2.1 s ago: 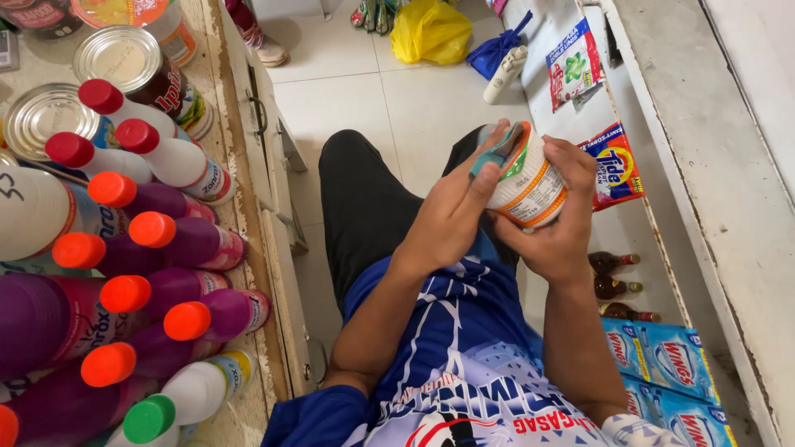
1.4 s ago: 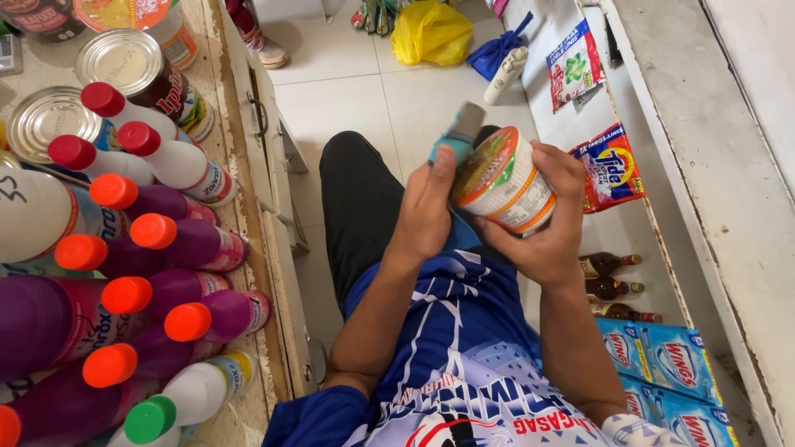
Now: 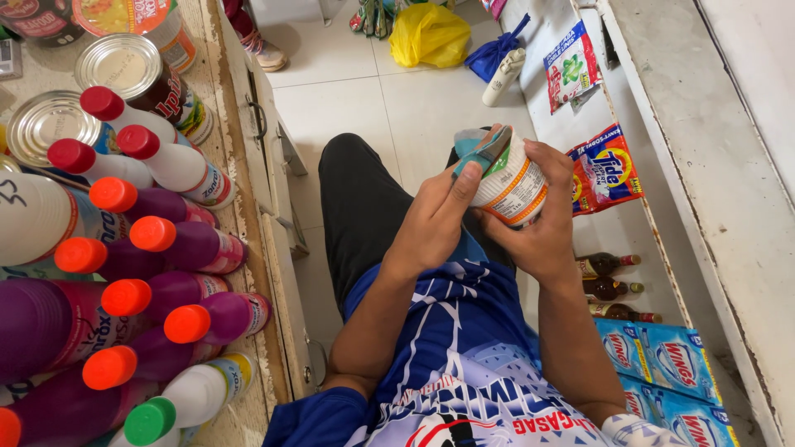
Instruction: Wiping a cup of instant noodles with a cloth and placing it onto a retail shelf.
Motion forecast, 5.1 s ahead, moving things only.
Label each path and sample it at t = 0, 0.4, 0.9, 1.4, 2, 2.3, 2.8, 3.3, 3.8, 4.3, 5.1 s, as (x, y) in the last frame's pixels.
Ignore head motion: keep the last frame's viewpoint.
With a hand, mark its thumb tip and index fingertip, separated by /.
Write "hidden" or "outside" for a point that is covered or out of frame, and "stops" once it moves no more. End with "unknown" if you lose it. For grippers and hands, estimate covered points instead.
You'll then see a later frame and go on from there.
left hand: (477, 163)/(513, 181) (478, 162)/(513, 186) (477, 161)/(511, 185) (463, 157)/(500, 183) (467, 160)/(502, 183) (466, 158)/(502, 184) (480, 167)/(502, 136) (470, 173)/(513, 181) (466, 161)/(507, 190) stops
right hand: (469, 207)/(527, 147) (469, 206)/(526, 145) (469, 206)/(525, 146) (469, 208)/(522, 148) (469, 207)/(522, 146) (469, 207)/(520, 148) (484, 212)/(563, 152) (476, 206)/(541, 146) stops

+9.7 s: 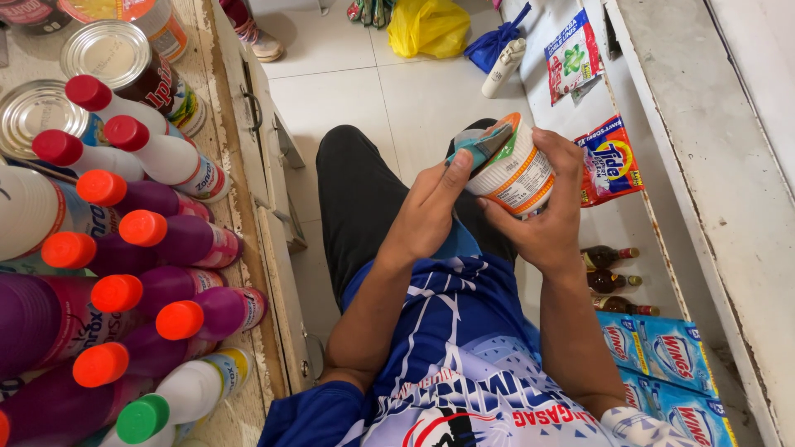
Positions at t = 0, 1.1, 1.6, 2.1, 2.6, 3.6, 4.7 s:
left hand: (462, 147)/(502, 181) (461, 148)/(500, 183) (463, 155)/(503, 174) (462, 153)/(503, 175) (461, 155)/(501, 170) (461, 150)/(499, 180) (469, 150)/(496, 131)

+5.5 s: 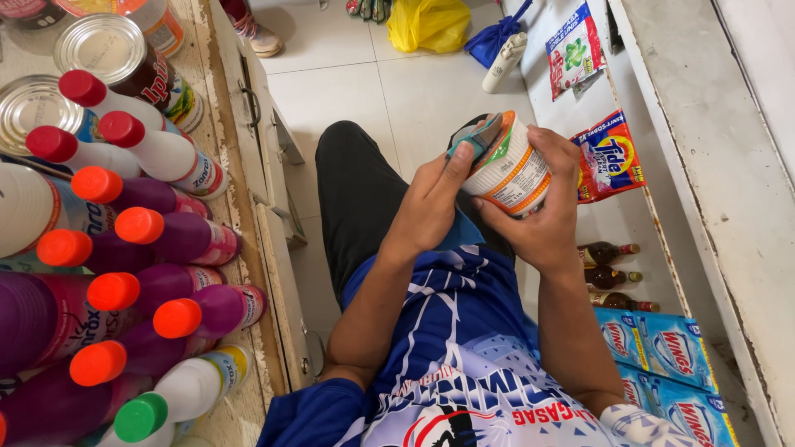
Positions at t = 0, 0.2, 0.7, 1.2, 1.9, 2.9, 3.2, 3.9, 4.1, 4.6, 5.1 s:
left hand: (465, 145)/(499, 172) (463, 144)/(499, 171) (463, 145)/(498, 172) (461, 144)/(498, 166) (458, 138)/(499, 168) (454, 139)/(493, 170) (453, 139)/(493, 171) (453, 138)/(493, 169) (454, 141)/(488, 174) (468, 146)/(503, 167) (472, 143)/(496, 129)

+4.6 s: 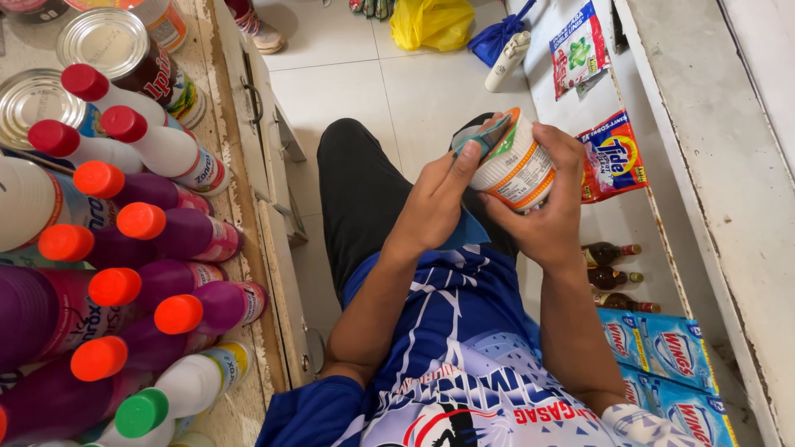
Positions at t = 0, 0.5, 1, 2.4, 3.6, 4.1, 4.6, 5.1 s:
blue and grey cloth: (477, 139) (480, 140) (455, 150) (471, 140) stops
left hand: (473, 143)/(508, 165) (477, 140)/(502, 126) (444, 129)/(481, 153) (472, 145)/(515, 139) (468, 138)/(507, 149) (465, 139)/(503, 153) (469, 132)/(512, 143) (471, 133)/(511, 142)
right hand: (475, 192)/(535, 130) (474, 196)/(538, 132) (480, 198)/(546, 133) (468, 195)/(518, 135) (468, 194)/(515, 136) (477, 200)/(537, 133) (470, 199)/(524, 135) (470, 199)/(522, 135)

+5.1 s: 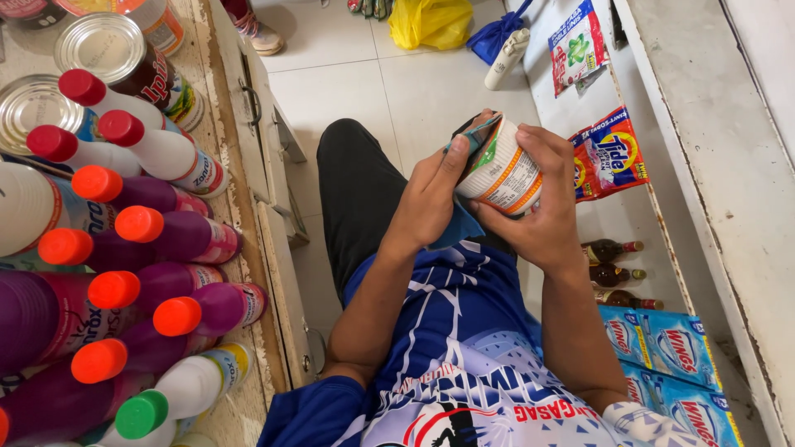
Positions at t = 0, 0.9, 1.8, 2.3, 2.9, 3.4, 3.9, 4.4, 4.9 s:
white and orange instant noodle cup: (501, 169) (500, 169) (500, 168) (503, 166) (533, 145) (503, 162) (548, 160) (557, 146) (526, 166)
blue and grey cloth: (472, 137) (472, 137) (471, 137) (470, 138) (468, 151) (446, 149) (465, 152) (488, 152) (469, 143)
left hand: (466, 131)/(507, 140) (462, 139)/(500, 156) (462, 133)/(502, 160) (463, 127)/(504, 140) (452, 146)/(489, 152) (429, 128)/(482, 117) (438, 130)/(498, 132) (483, 160)/(520, 135) (463, 138)/(509, 131)
right hand: (467, 197)/(518, 132) (467, 197)/(518, 132) (466, 197)/(517, 132) (466, 198)/(521, 134) (497, 173)/(567, 123) (467, 216)/(536, 147) (487, 204)/(580, 146) (490, 186)/(599, 131) (499, 215)/(581, 129)

